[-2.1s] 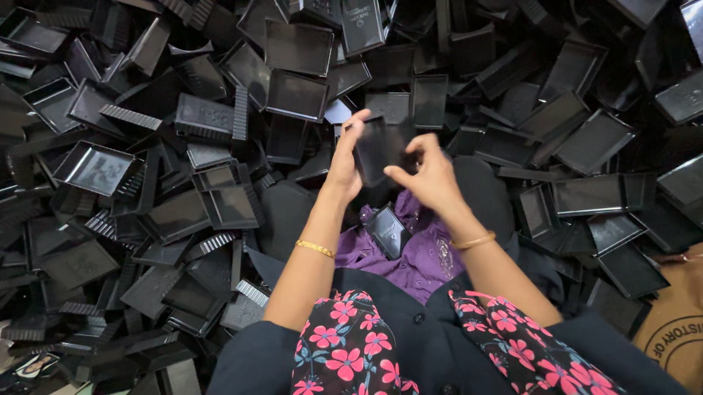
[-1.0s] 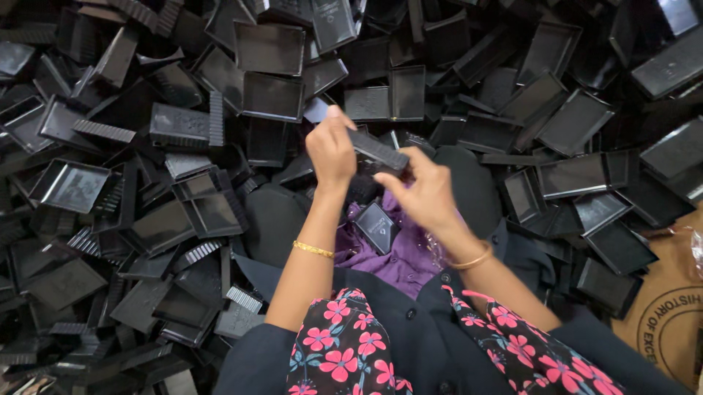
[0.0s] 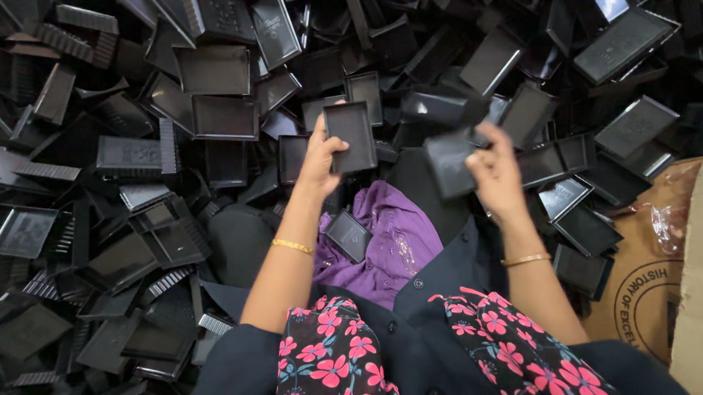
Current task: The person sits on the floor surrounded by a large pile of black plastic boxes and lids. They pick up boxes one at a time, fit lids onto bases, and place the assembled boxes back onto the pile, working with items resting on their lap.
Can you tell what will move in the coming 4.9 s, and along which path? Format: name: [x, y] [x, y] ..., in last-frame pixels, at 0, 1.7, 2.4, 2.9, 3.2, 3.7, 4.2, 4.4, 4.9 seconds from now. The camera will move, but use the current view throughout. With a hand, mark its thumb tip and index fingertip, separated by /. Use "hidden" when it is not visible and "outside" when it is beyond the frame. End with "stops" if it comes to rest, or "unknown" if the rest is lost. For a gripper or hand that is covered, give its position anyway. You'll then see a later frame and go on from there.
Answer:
glossy black box base: hidden [397, 129] [366, 143] [364, 145] [371, 136] [377, 158] hidden hidden hidden
black ribbed box lid: hidden [440, 138] [433, 136] [410, 131] [382, 140] [382, 150] hidden hidden hidden
left hand: [344, 144]/[343, 107] [403, 160]/[402, 157] [325, 114]/[369, 101] [338, 104]/[362, 100] [352, 99]/[372, 87] [348, 101]/[352, 119] [368, 156]/[380, 140] [348, 128]/[347, 111] [358, 121]/[351, 109]
right hand: [470, 164]/[475, 141] outside [436, 153]/[442, 134] [403, 155]/[421, 128] [371, 170]/[386, 129] [383, 173]/[391, 150] unknown

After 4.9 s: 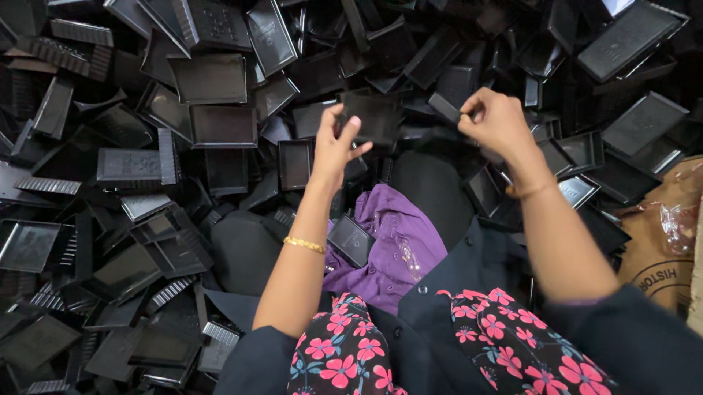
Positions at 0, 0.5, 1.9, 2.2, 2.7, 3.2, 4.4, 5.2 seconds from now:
black plastic box base: [370, 118] [373, 146] hidden hidden hidden hidden hidden hidden
black plastic box lid: [450, 111] [398, 143] hidden hidden hidden hidden hidden hidden
black plastic box base: hidden hidden [411, 129] [399, 130] [423, 146] [435, 158] hidden hidden
black ribbed box lid: hidden hidden [469, 130] [464, 130] [448, 165] [442, 156] hidden hidden
black plastic box base: hidden hidden hidden hidden hidden hidden [410, 148] [427, 156]
black ribbed box lid: hidden hidden hidden hidden [480, 144] [480, 144] [456, 153] [446, 158]
left hand: [358, 122]/[351, 110] [355, 119]/[361, 108] [432, 132]/[443, 110] [396, 130]/[400, 102] [404, 111]/[427, 112] [427, 122]/[450, 122] [397, 127]/[399, 111] [404, 110]/[436, 122]
right hand: [460, 124]/[463, 112] [397, 164]/[411, 135] outside [469, 140]/[506, 110] [431, 189]/[458, 158] [434, 184]/[454, 148] [469, 136]/[467, 127] [429, 185]/[454, 144]

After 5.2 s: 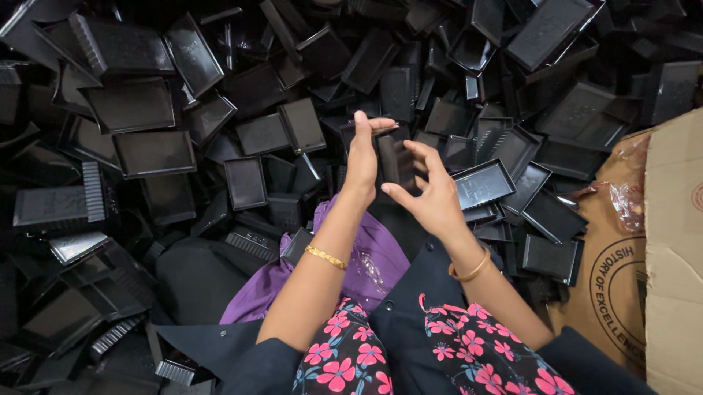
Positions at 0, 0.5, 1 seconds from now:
black plastic box base: [386, 159] [384, 170] [344, 186]
black ribbed box lid: [401, 159] [395, 169] [347, 179]
right hand: [386, 188]/[407, 144] [399, 185]/[400, 153] [360, 180]/[344, 164]

